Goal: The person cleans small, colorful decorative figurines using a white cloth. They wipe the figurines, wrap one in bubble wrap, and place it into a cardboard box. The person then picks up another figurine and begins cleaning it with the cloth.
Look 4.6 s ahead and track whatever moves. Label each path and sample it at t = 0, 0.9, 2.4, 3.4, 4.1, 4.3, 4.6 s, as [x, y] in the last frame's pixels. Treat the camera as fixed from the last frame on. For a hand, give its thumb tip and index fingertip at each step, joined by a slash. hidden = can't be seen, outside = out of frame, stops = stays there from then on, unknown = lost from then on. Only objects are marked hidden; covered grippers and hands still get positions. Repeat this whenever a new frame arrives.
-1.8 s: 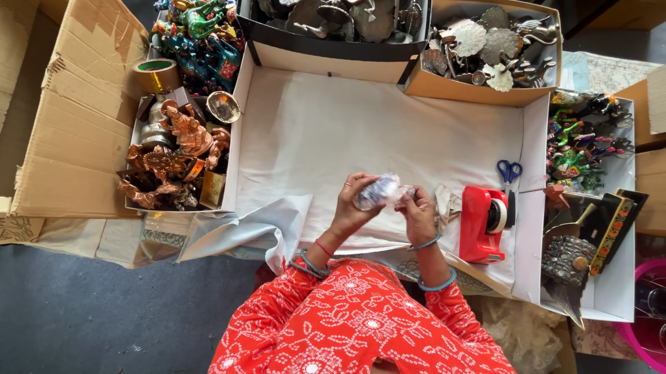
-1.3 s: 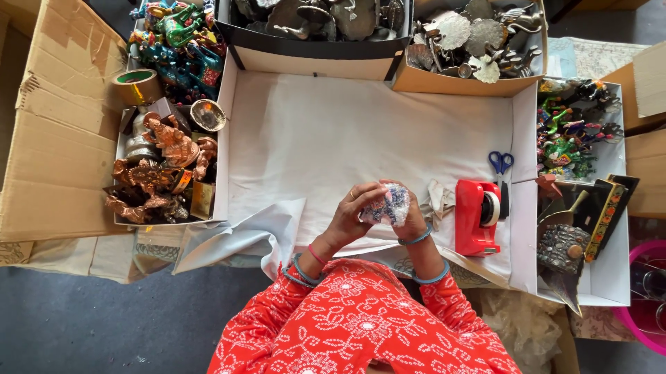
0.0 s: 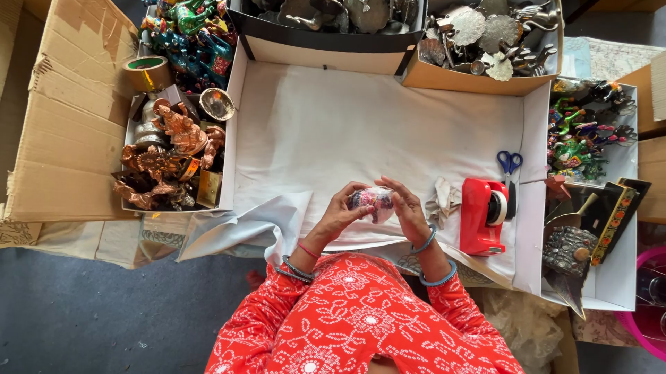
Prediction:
bubble-wrapped figurine: [373, 202] [375, 211] [366, 195] stops
right hand: [388, 199]/[380, 183] [387, 194]/[384, 190] [381, 188]/[383, 189] [370, 198]/[376, 181] [374, 202]/[379, 191] [382, 194]/[385, 190] [383, 187]/[380, 186]

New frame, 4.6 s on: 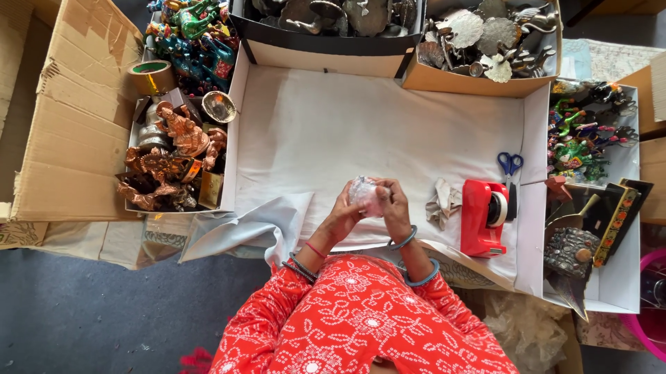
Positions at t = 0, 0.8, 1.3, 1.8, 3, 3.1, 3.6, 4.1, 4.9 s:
bubble-wrapped figurine: [365, 195] [366, 195] [364, 192] [363, 189] [366, 194] [364, 194] [380, 199] [394, 197] [399, 201]
left hand: [367, 202]/[367, 182] [346, 177]/[359, 177] [371, 196]/[370, 181] [365, 191]/[364, 179] [367, 196]/[365, 189] [366, 196]/[365, 187] [383, 203]/[383, 192] [396, 202]/[397, 187] [401, 205]/[402, 191]
right hand: [382, 187]/[379, 185] [381, 186]/[373, 181] [380, 182]/[374, 180] [375, 185]/[371, 178] [380, 187]/[374, 185] [377, 187]/[373, 184] [391, 195]/[388, 193] [494, 230]/[497, 229] [484, 234]/[482, 235]

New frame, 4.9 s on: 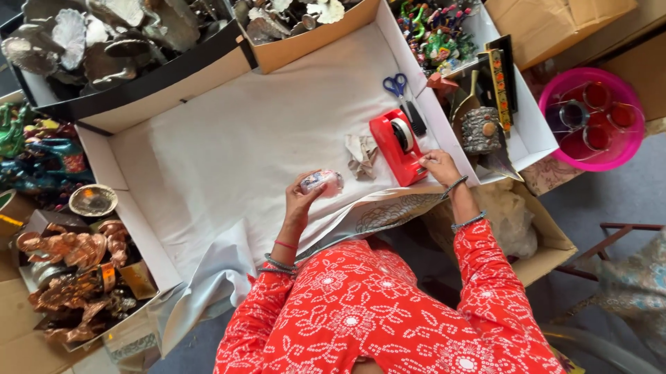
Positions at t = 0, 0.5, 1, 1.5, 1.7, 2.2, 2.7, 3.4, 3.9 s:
right hand: [419, 160]/[419, 162] [434, 169]/[437, 168] [430, 185]/[429, 176] [440, 186]/[444, 185] [402, 186]/[405, 184] [332, 181]/[335, 181] [332, 182]/[338, 184] [328, 185]/[344, 187] [327, 199]/[330, 177]

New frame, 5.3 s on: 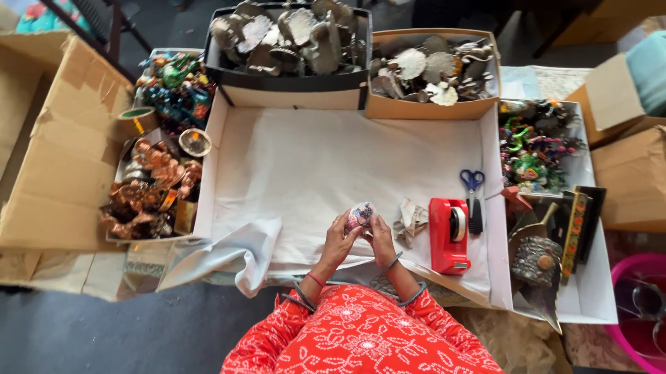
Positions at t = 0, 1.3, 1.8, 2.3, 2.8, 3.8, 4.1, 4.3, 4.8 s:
bubble-wrapped figurine: [361, 216] [246, 120] [242, 121] [245, 118] [244, 115] [246, 117] [250, 116] [250, 117] [246, 113]
left hand: [360, 227]/[352, 207] [248, 124]/[234, 115] [249, 127]/[232, 118] [253, 128]/[233, 118] [250, 124]/[235, 114] [241, 117]/[245, 106] [241, 119]/[245, 107] [242, 120]/[240, 99] [253, 145]/[244, 133]
right hand: [374, 215]/[364, 212] [376, 200]/[387, 190] stops

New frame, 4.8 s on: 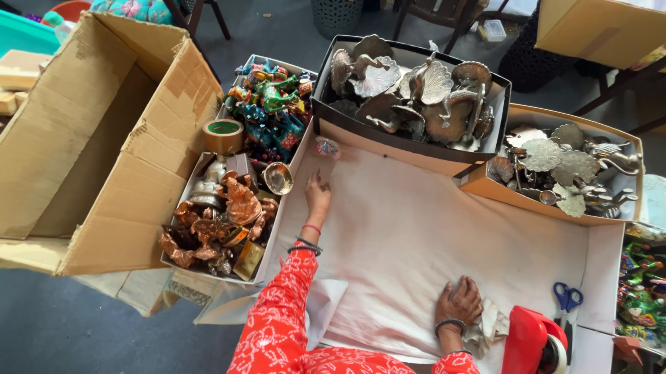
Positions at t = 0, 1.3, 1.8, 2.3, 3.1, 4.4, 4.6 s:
bubble-wrapped figurine: [327, 149] [335, 148] [331, 150] [332, 148] [342, 153] stops
left hand: [326, 184]/[319, 169] [329, 155]/[327, 137] [339, 159]/[313, 141] [344, 155]/[317, 141] [383, 276]/[375, 252] [395, 328]/[388, 296] [401, 337]/[394, 300]
right hand: [449, 285]/[463, 277] [448, 288]/[462, 279] [447, 287]/[462, 279] [448, 287]/[462, 279] [443, 283]/[458, 274] [502, 368]/[500, 357] [540, 368]/[539, 357]

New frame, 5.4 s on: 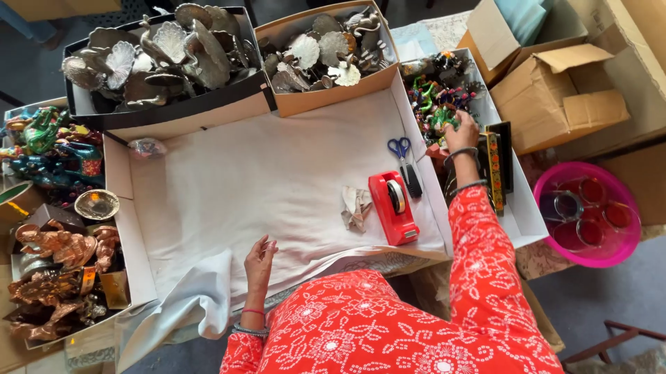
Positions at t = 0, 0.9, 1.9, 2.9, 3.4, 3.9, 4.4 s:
green painted elephant figurine: [445, 119] [426, 122] [304, 206] [252, 224] [285, 215] [279, 219] [225, 226]
crumpled white cleaning cloth: [355, 207] [355, 207] [362, 202] [373, 264] [470, 306] hidden hidden
left hand: [273, 244]/[267, 235] [285, 234]/[283, 225] [306, 215]/[297, 200] [255, 236]/[247, 221] [282, 226]/[277, 210] [276, 230]/[270, 215] [229, 238]/[218, 226]
right hand: [451, 123]/[457, 112] [430, 126]/[434, 125] [350, 217]/[354, 193] [386, 269]/[377, 261] [481, 318]/[476, 302] [528, 264]/[555, 256] [421, 205]/[424, 202]

